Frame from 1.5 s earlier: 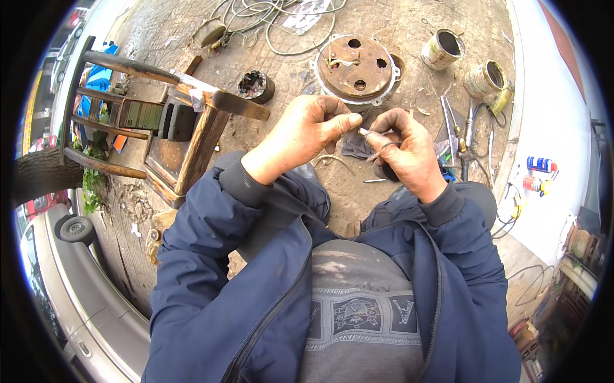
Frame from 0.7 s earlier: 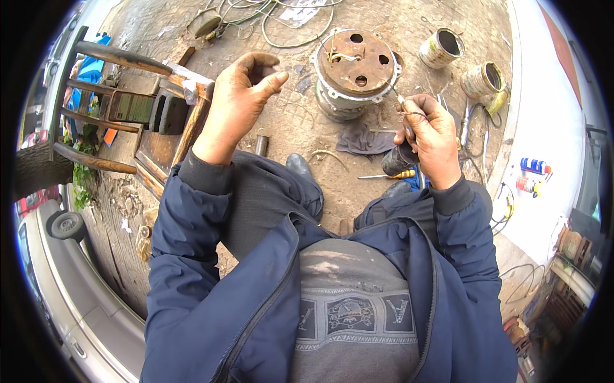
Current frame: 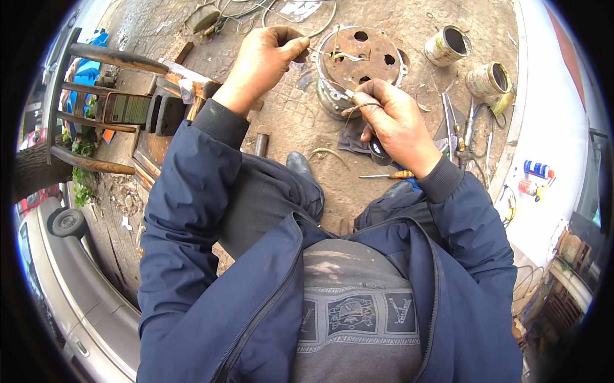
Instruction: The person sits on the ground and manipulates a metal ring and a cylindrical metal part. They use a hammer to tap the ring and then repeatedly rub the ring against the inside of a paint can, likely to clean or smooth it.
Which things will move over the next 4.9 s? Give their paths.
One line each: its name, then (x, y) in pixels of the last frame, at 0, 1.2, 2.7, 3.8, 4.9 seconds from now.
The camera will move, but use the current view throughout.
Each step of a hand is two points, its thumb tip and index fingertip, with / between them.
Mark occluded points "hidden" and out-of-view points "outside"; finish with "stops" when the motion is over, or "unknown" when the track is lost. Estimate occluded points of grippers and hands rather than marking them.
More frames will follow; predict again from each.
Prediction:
black cylindrical capacitor with wire leads: (380, 150) (375, 119) (360, 137) hidden (363, 139)
left hand: (308, 41)/(307, 44) (336, 44)/(327, 37) (316, 93)/(318, 75) (307, 88)/(306, 89) (319, 99)/(322, 85)
right hand: (359, 99)/(355, 102) (369, 58)/(356, 55) (338, 89)/(323, 84) (335, 102)/(324, 86) (339, 97)/(325, 90)

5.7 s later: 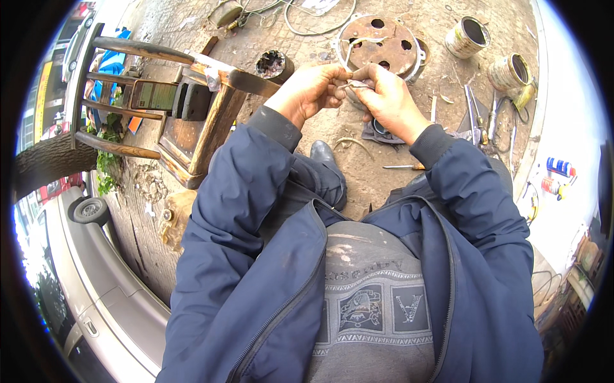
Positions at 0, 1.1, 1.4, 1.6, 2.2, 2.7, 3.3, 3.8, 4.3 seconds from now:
black cylindrical capacitor with wire leads: (381, 127) (379, 119) (376, 112) (378, 123) (381, 127) (380, 119) (381, 116) (384, 115) (386, 112)
left hand: (346, 72)/(348, 76) (349, 79)/(347, 77) (346, 75)/(348, 70) (350, 83)/(348, 76) (343, 83)/(346, 66) (342, 73)/(351, 85) (347, 67)/(350, 76) (347, 83)/(345, 73) (356, 82)/(348, 71)
right hand: (356, 86)/(354, 79) (354, 74)/(354, 79) (356, 70)/(360, 83) (358, 69)/(359, 81) (356, 72)/(355, 83) (357, 75)/(354, 80) (358, 75)/(356, 80) (360, 72)/(357, 82) (362, 72)/(361, 80)

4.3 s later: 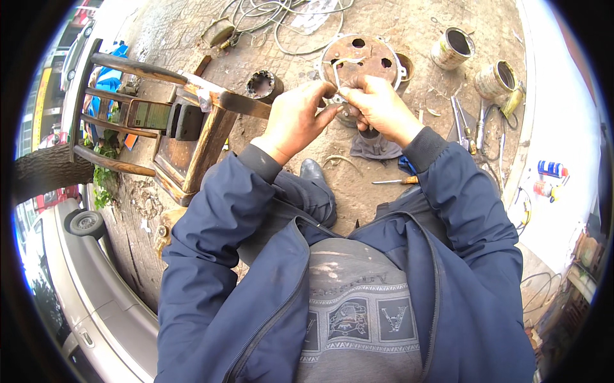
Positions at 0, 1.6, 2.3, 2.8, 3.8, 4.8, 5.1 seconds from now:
black cylindrical capacitor with wire leads: (368, 130) (375, 121) (379, 118) (378, 123) (378, 136) (296, 61) (287, 52)
white-sleeved motor lead wires: (337, 64) (351, 62) (359, 73) (355, 74) (366, 82) (367, 74) (353, 67)
left hand: (338, 102)/(330, 91) (337, 88)/(343, 76) (344, 79)/(355, 67) (346, 78)/(351, 69) (359, 83)/(366, 71) (348, 74)/(353, 63) (320, 46)/(318, 36)
right hand: (344, 92)/(344, 99) (354, 85)/(353, 91) (372, 81)/(371, 81) (365, 84)/(368, 78) (383, 87)/(389, 80) (406, 60)/(394, 48) (419, 74)/(409, 62)

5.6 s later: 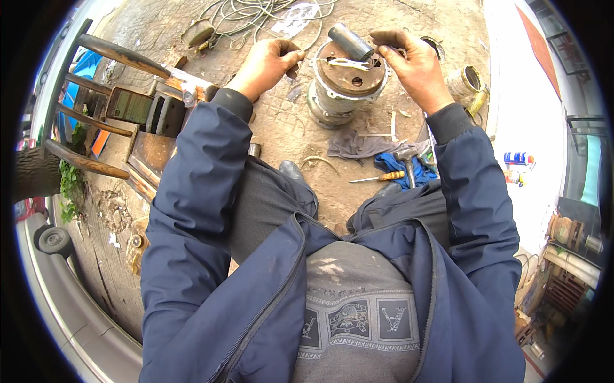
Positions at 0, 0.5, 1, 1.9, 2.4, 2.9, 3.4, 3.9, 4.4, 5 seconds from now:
left hand: (304, 55)/(300, 60) (301, 56)/(302, 52) (293, 54)/(297, 52) (308, 59)/(307, 56) (313, 67)/(313, 60) (309, 61)/(314, 55) (310, 57)/(315, 54) (302, 48)/(311, 48) (303, 50)/(309, 49) (310, 62)/(311, 54)
right hand: (382, 47)/(374, 35) (317, 48)/(317, 42) (335, 62)/(323, 57) (380, 64)/(368, 56) (331, 39)/(331, 31) (331, 57)/(323, 51) (327, 59)/(322, 54) (323, 58)/(322, 51) stops

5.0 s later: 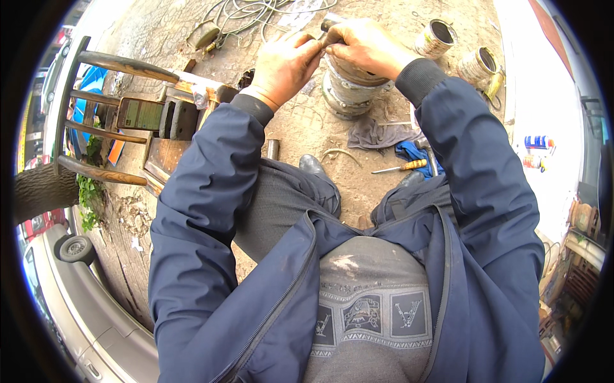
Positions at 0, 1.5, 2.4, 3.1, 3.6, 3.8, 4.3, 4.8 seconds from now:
left hand: (320, 53)/(321, 45) (321, 58)/(326, 39) (318, 66)/(323, 51) (319, 57)/(311, 46) (313, 55)/(314, 56) (312, 62)/(314, 50) (315, 56)/(312, 55) (316, 58)/(315, 68)

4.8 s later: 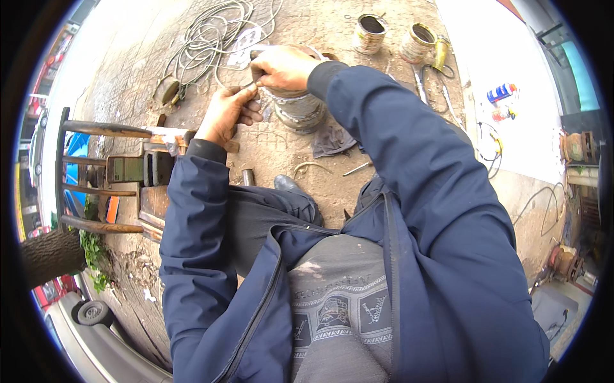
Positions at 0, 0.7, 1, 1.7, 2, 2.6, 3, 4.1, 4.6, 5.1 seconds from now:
steel-headed hammer: hidden hidden (392, 138) (392, 138) (398, 149) (391, 110) (315, 29) (303, 42) (318, 66) (298, 93)
left hand: (252, 88)/(255, 96) (256, 91)/(254, 83) (250, 75)/(252, 79) (285, 142)/(271, 106) (288, 138)/(279, 99) (288, 135)/(284, 99) (285, 130)/(283, 98) (285, 124)/(284, 94) (286, 118)/(279, 94) (273, 134)/(257, 119)
right hand: (259, 83)/(256, 76) (262, 81)/(258, 75) (290, 17)/(290, 7) (407, 122)/(411, 120) (407, 175)/(413, 169) (402, 128)/(412, 128) (342, 53)/(357, 51) (343, 62)/(356, 55) (357, 94)/(371, 86) (338, 117)/(351, 105)

